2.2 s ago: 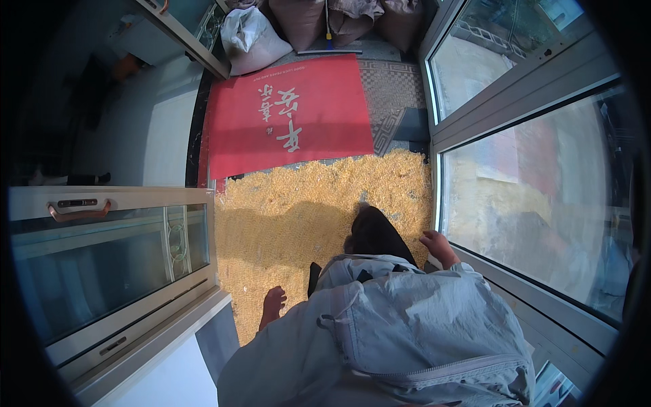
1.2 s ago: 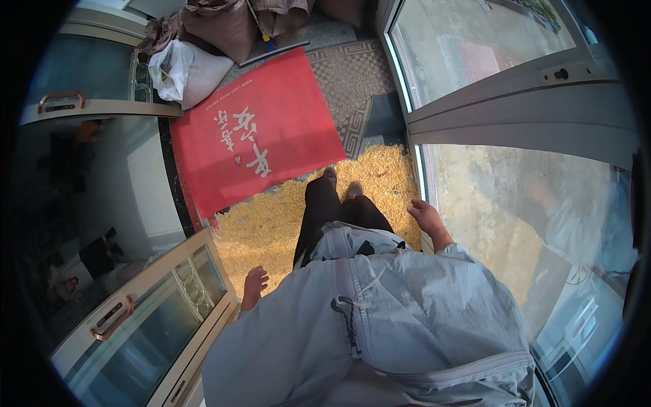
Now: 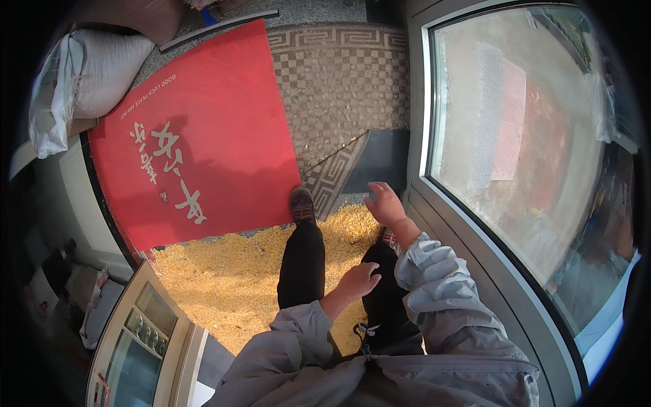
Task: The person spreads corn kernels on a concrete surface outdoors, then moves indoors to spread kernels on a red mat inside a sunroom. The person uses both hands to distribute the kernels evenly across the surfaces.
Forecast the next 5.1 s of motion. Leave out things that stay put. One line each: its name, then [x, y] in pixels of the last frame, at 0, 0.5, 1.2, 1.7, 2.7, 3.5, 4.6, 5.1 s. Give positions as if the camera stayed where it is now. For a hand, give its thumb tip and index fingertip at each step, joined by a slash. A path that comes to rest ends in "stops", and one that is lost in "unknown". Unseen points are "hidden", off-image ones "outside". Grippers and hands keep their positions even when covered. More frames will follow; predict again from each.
left hand: [379, 277]/[376, 265] [389, 281]/[382, 273] [402, 282]/[395, 274] [401, 282]/[396, 275] [400, 285]/[396, 278] [402, 290]/[399, 281] [400, 290]/[397, 286] [406, 288]/[404, 282]
right hand: [368, 200]/[371, 184] [350, 197]/[344, 190] [367, 145]/[367, 141] [352, 147]/[356, 142] [358, 144]/[362, 138] [358, 147]/[361, 144] [314, 146]/[314, 142] [341, 125]/[348, 117]

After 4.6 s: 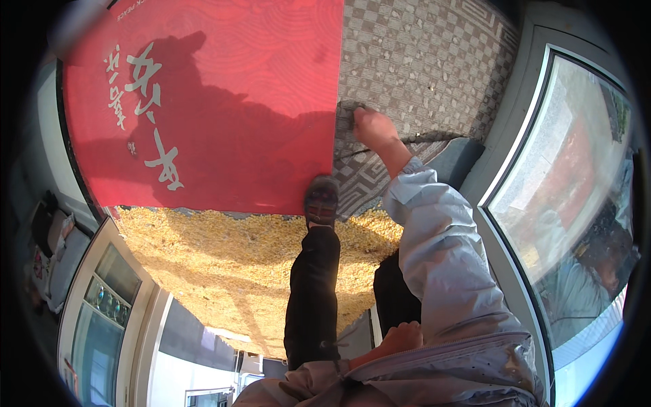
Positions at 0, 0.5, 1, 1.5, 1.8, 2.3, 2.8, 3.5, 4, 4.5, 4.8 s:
left hand: [425, 339]/[419, 331] [432, 341]/[428, 329] [439, 327]/[435, 315] [439, 323]/[437, 310] [428, 297]/[420, 283] [344, 404]/[388, 377] unknown
right hand: [359, 124]/[360, 119] [409, 110]/[421, 102] [430, 96]/[432, 91] [432, 112]/[432, 108] [394, 247]/[395, 235] [398, 385]/[414, 350] unknown

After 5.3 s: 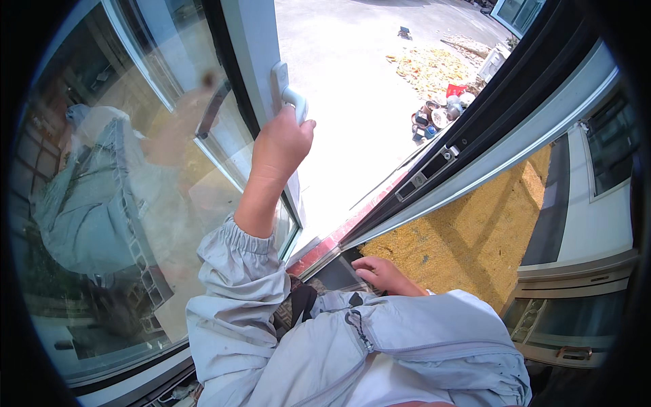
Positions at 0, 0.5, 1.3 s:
white-framed glass door: [153, 193] [115, 180] hidden
left hand: [311, 122]/[296, 124] [217, 90]/[204, 96] unknown
right hand: [359, 273]/[355, 265] [298, 232]/[295, 226] [280, 115]/[279, 115]

